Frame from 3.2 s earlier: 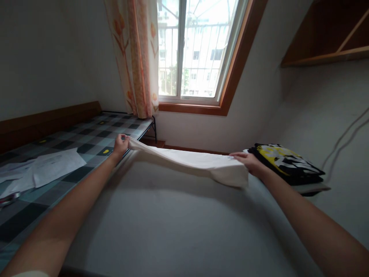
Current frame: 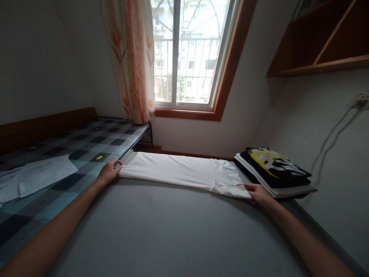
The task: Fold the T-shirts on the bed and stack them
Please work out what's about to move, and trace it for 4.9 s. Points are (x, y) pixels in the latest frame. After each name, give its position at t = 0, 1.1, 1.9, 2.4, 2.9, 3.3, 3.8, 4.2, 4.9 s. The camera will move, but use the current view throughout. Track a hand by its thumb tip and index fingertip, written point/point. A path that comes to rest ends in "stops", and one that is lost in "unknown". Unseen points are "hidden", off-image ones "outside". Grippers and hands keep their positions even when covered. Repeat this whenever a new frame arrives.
left hand: (122, 167)/(121, 166) (119, 172)/(117, 172) (128, 171)/(128, 170) (155, 167)/(154, 161) (196, 189)/(202, 181) (214, 201)/(220, 191) (214, 185)/(209, 182) (205, 181)/(209, 173) (205, 180)/(208, 178)
right hand: (240, 192)/(235, 189) (233, 190)/(236, 190) (236, 211)/(243, 211) (233, 209)/(240, 211) unknown

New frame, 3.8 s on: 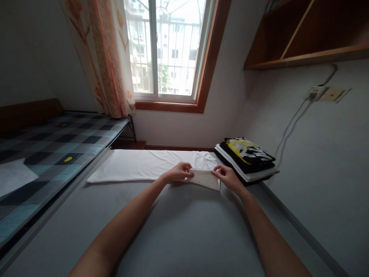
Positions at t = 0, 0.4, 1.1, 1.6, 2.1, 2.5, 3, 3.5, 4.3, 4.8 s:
left hand: (195, 177)/(191, 174) (187, 174)/(191, 165) (187, 172)/(190, 170) (184, 171)/(187, 168) (186, 171)/(187, 169) (187, 172)/(188, 171) (187, 171)/(187, 168) (189, 173)/(186, 169) (193, 178)/(191, 179) (192, 178)/(191, 179)
right hand: (211, 171)/(213, 174) (201, 157)/(200, 158) (200, 163)/(200, 161) (197, 158)/(196, 157) (210, 166)/(211, 169) (208, 166)/(207, 165) (194, 157)/(193, 157) (210, 164)/(210, 163) (203, 167)/(203, 168) (206, 170)/(208, 174)

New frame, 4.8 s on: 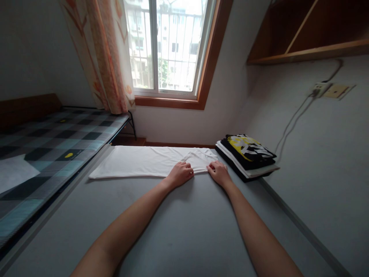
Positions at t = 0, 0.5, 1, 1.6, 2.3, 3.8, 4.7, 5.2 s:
left hand: (193, 174)/(192, 175) (193, 174)/(190, 174) (189, 169)/(188, 170) (140, 170)/(146, 171) (100, 174)/(104, 172) unknown
right hand: (207, 167)/(208, 170) (200, 174)/(198, 172) (203, 171)/(199, 169) (207, 169)/(203, 169) (214, 170)/(210, 168) (232, 181)/(233, 184) (219, 171)/(215, 169) (219, 171)/(218, 171)

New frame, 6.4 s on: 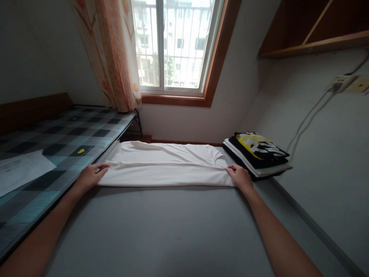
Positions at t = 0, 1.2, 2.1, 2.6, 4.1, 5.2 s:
white T-shirt: (169, 165) (169, 165) (170, 168) (168, 173) (165, 173) (164, 174)
left hand: (109, 169)/(109, 168) (125, 174)/(124, 163) (120, 178)/(120, 165) (120, 172)/(121, 168) (129, 151)/(130, 145) unknown
right hand: (227, 169)/(227, 170) (207, 176)/(205, 166) (213, 182)/(212, 170) (212, 181)/(213, 177) (188, 145)/(188, 146) (188, 145)/(187, 146)

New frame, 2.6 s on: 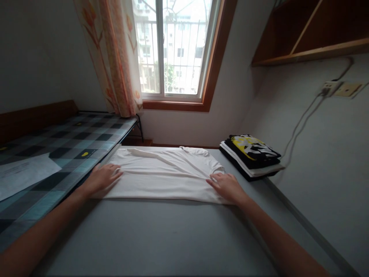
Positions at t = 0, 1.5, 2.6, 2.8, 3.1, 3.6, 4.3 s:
left hand: (121, 173)/(122, 169) (130, 154)/(131, 148) unknown
right hand: (207, 181)/(209, 177) (186, 148)/(186, 149) (186, 148)/(185, 149) (186, 148)/(185, 149) (186, 148)/(185, 149) (187, 147)/(187, 147) (187, 146)/(186, 146)

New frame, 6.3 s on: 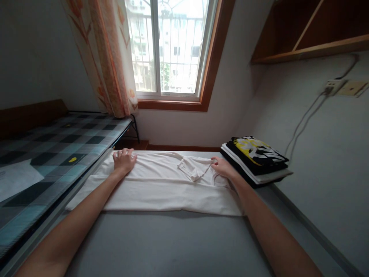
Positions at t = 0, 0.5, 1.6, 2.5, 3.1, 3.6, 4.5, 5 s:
left hand: (136, 155)/(134, 150) (185, 158)/(183, 155) (183, 155)/(186, 153) (179, 165)/(182, 163) (186, 167)/(188, 161) (179, 163)/(182, 161) (181, 155)/(183, 154) (172, 154)/(174, 152)
right hand: (212, 166)/(209, 161) (209, 159)/(209, 157) (210, 156)/(210, 154) (194, 175)/(196, 169) (198, 161)/(197, 160) (199, 175)/(195, 170) (201, 162)/(203, 159) (208, 159)/(207, 152)

